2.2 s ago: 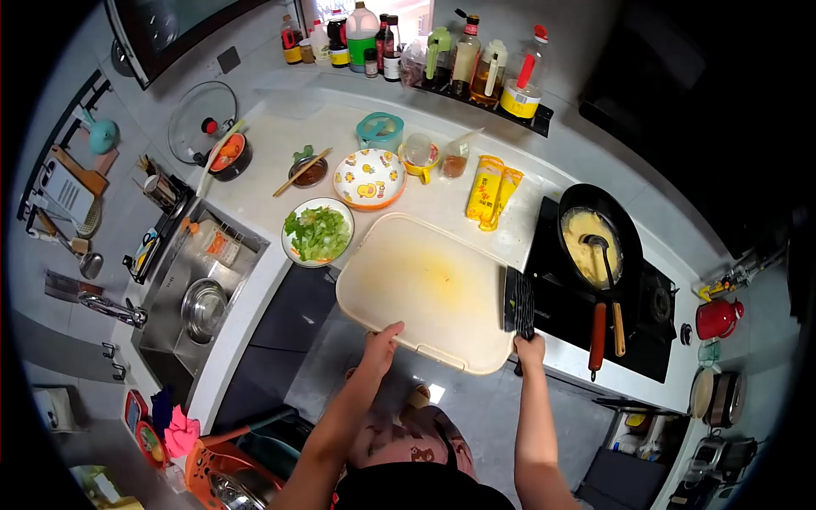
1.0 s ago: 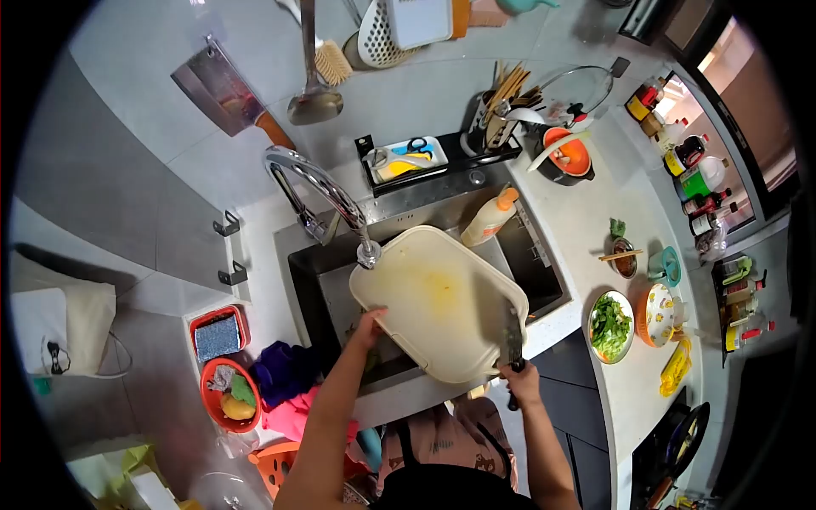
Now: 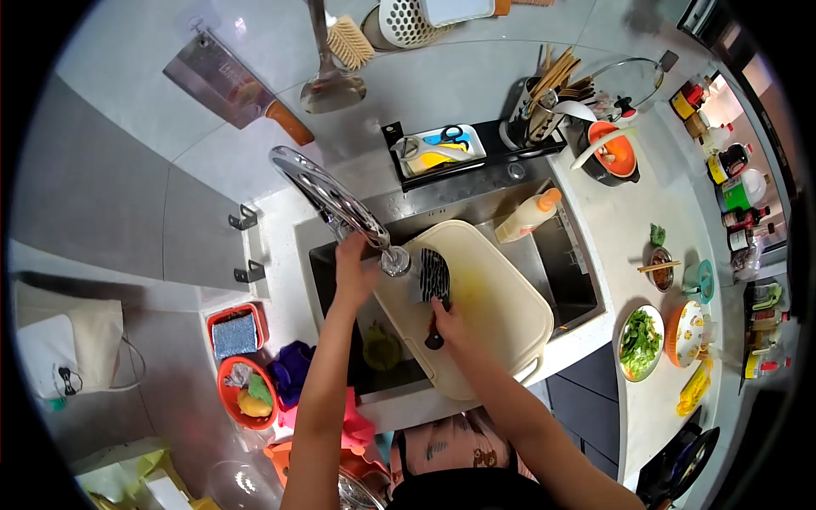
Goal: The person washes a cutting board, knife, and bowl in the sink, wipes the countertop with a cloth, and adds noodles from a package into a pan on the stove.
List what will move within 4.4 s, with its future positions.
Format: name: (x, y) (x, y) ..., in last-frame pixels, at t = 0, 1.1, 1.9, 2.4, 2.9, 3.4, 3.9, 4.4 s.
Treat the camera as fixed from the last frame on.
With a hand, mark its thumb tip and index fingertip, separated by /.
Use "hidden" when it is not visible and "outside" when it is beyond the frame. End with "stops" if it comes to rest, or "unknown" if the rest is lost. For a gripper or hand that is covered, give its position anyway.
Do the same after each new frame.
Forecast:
black patterned knife: (435, 287) (437, 293) (483, 279) (459, 291) (439, 290) (385, 146) (234, 72) (226, 79)
chrome faucet spray head: (395, 260) (420, 272) (400, 275) (406, 286) (390, 267) stops
left hand: (368, 261)/(369, 229) (430, 285)/(415, 260) (414, 281)/(398, 263) (412, 290)/(397, 269) (371, 259)/(360, 245) (331, 232)/(322, 236) (315, 277)/(309, 274) (321, 261)/(317, 241)
right hand: (434, 297)/(435, 307) (445, 320)/(440, 306) (488, 309)/(492, 295) (476, 303)/(468, 309) (464, 320)/(466, 300) (440, 195)/(447, 167) (281, 92)/(288, 73) (356, 136)/(356, 121)

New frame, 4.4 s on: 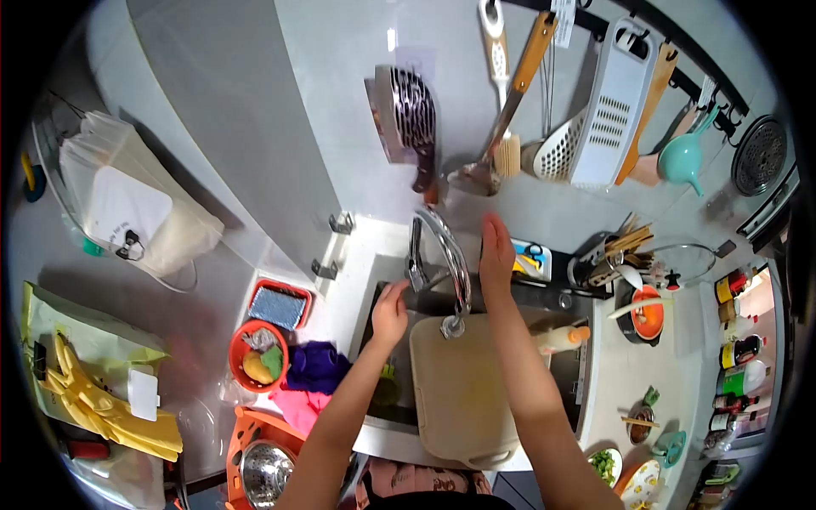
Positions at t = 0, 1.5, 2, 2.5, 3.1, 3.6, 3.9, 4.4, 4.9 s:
cream cutting board: (465, 389) (465, 389) (465, 389) (465, 389) (470, 386) (494, 405) (491, 433) (393, 386) (352, 394)
chrome faucet spray head: (453, 326) (468, 344) (458, 340) (460, 332) (453, 326) stops
left hand: (400, 298)/(406, 282) (461, 382)/(466, 367) (463, 351)/(461, 326) (457, 331)/(453, 318) (413, 338)/(418, 321) (436, 421)/(452, 410) (439, 472)/(440, 465) (369, 480)/(360, 477) (356, 460)/(342, 455)
right hand: (483, 230)/(484, 216) (462, 360)/(478, 333) (471, 375)/(480, 358) (490, 396)/(494, 387) (504, 452)/(510, 452) (554, 463)/(551, 465) (610, 445)/(588, 457) (423, 466)/(413, 455) (395, 498)/(403, 449)

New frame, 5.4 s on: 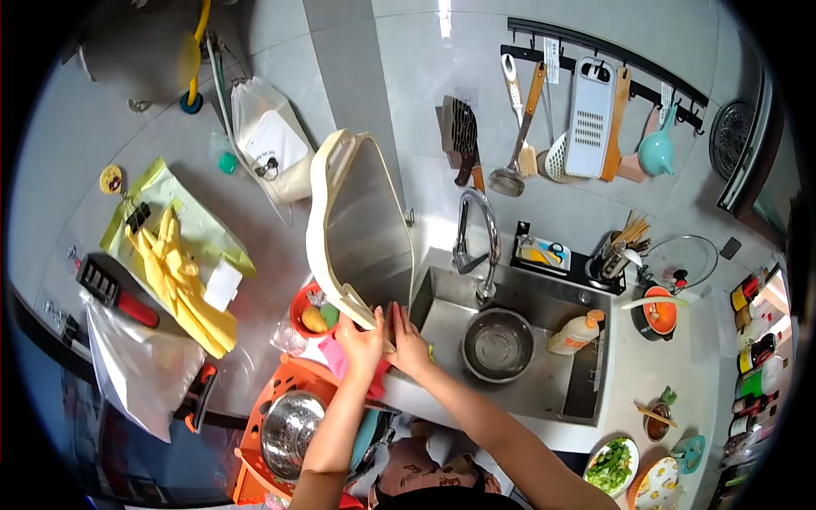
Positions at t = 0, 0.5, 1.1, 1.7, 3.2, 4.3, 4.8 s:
cream cutting board: (363, 229) (371, 166) (377, 183) (370, 186) stops
wooden-handled cleaver: (446, 133) (446, 133) (446, 133) (446, 133) (441, 127) (514, 166) (511, 176)
left hand: (378, 308)/(361, 306) (370, 220)/(356, 217) (375, 227)/(360, 221) (362, 230)/(343, 227) (456, 188)/(445, 179) (447, 190)/(435, 182) (450, 180)/(439, 170)
right hand: (381, 349)/(398, 302) (366, 262)/(389, 226) (365, 267)/(386, 238) (441, 225)/(442, 211) (466, 183)/(478, 177) (520, 220)/(525, 213) (517, 231)/(521, 225)

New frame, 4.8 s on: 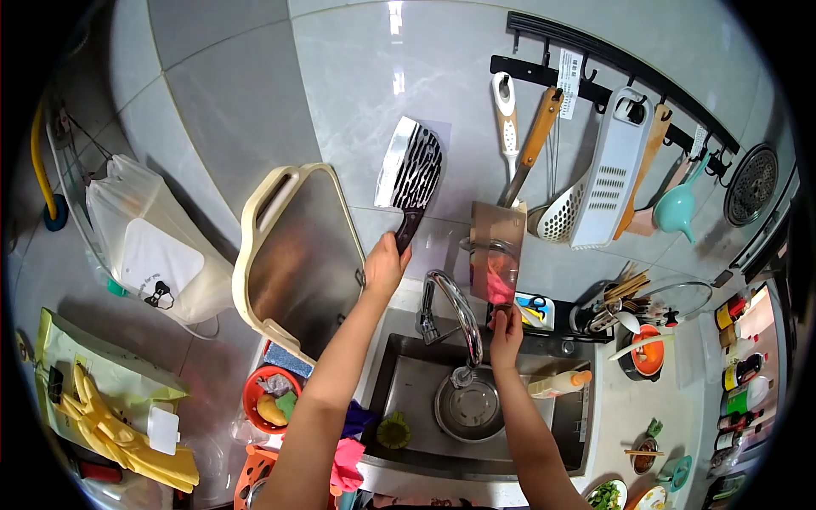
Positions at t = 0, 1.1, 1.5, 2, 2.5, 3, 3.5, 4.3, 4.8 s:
black patterned knife: (411, 176) (426, 187) stops
wooden-handled cleaver: (497, 258) (503, 284) (527, 324) (642, 355) (712, 252) (714, 208) (710, 213) (722, 213) (744, 225)
left hand: (409, 248)/(393, 237) (393, 270)/(392, 260) (405, 338)/(411, 331) (565, 400)/(579, 402) (647, 369)/(653, 368) (648, 352)/(655, 350) (639, 352)/(646, 350) (622, 354)/(630, 352) (632, 347)/(639, 346)
right hand: (499, 313)/(503, 302) (508, 336)/(513, 326) (530, 373)/(534, 368) (613, 401)/(627, 389) (702, 305)/(706, 290) (718, 263)/(718, 249) (711, 265)/(711, 251) (719, 266)/(715, 255) (749, 280)/(743, 262)

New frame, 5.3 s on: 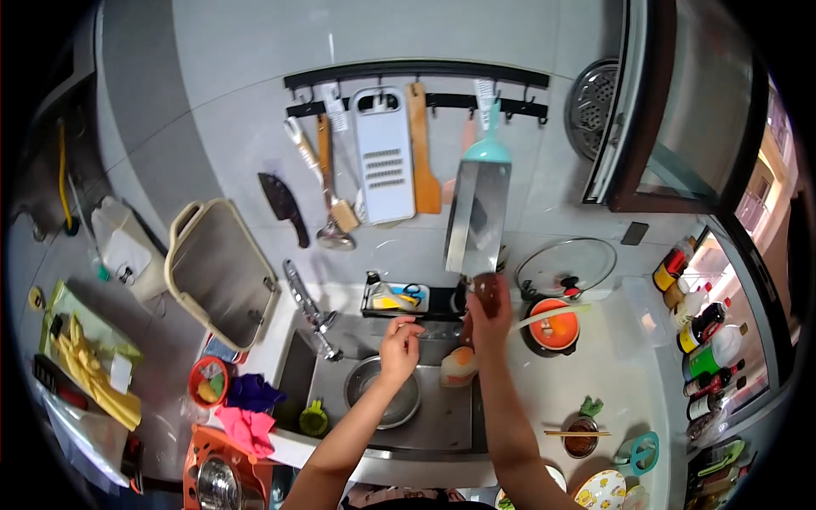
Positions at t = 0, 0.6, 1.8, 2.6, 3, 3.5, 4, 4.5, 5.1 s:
wooden-handled cleaver: (478, 227) (355, 388) outside outside outside outside (334, 464) (335, 430) hidden
dark cabinet door: hidden hidden (343, 468) (305, 495) (294, 498) stops
left hand: (410, 334)/(420, 331) (337, 442)/(343, 432) (359, 478)/(356, 464) outside outside outside (334, 501)/(332, 495) (341, 467)/(339, 463) (342, 488)/(341, 483)
right hand: (471, 297)/(490, 276) (345, 435)/(364, 419) outside outside outside outside (341, 483)/(343, 481) (336, 441)/(340, 442) (338, 462)/(338, 454)

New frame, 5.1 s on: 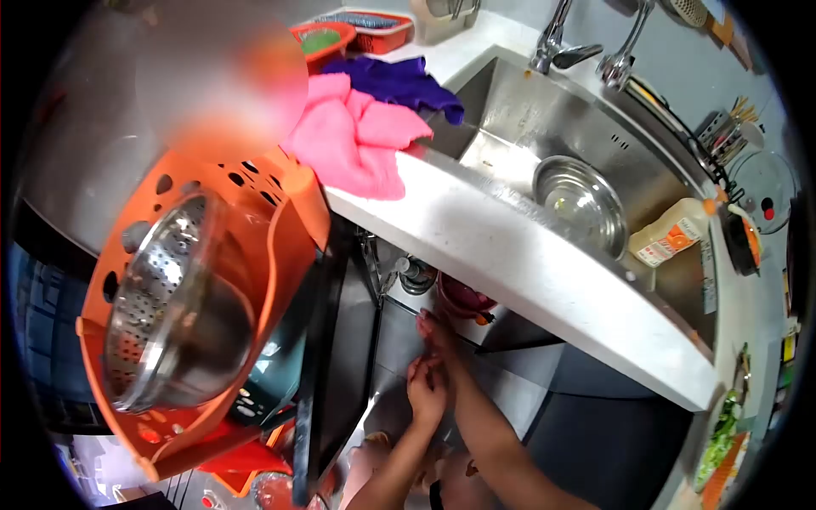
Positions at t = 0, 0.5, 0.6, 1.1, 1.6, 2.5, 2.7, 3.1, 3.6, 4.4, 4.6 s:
white bowl of chopped greens: (720, 436) (720, 436) (720, 436) (720, 436) (720, 436) (696, 458) (684, 502) outside outside stops
glass pot lid: (762, 194) (762, 194) (762, 194) (762, 194) (762, 194) (762, 194) (762, 194) (762, 194) (762, 194) (784, 197) hidden
dark cabinet door: (337, 357) (334, 356) (342, 363) (650, 405) (650, 405) (650, 405) (650, 405) (650, 405) hidden hidden hidden
left hand: (434, 370)/(438, 360) (308, 464)/(271, 430) (331, 461)/(301, 447) (621, 444)/(608, 416) (717, 461)/(731, 442) (706, 431)/(706, 419) (697, 476)/(699, 465) outside (782, 274)/(781, 262) (773, 226)/(771, 225) unknown
right hand: (422, 320)/(424, 308) (410, 438)/(412, 422) (423, 451)/(424, 435) (656, 487)/(658, 469) unknown

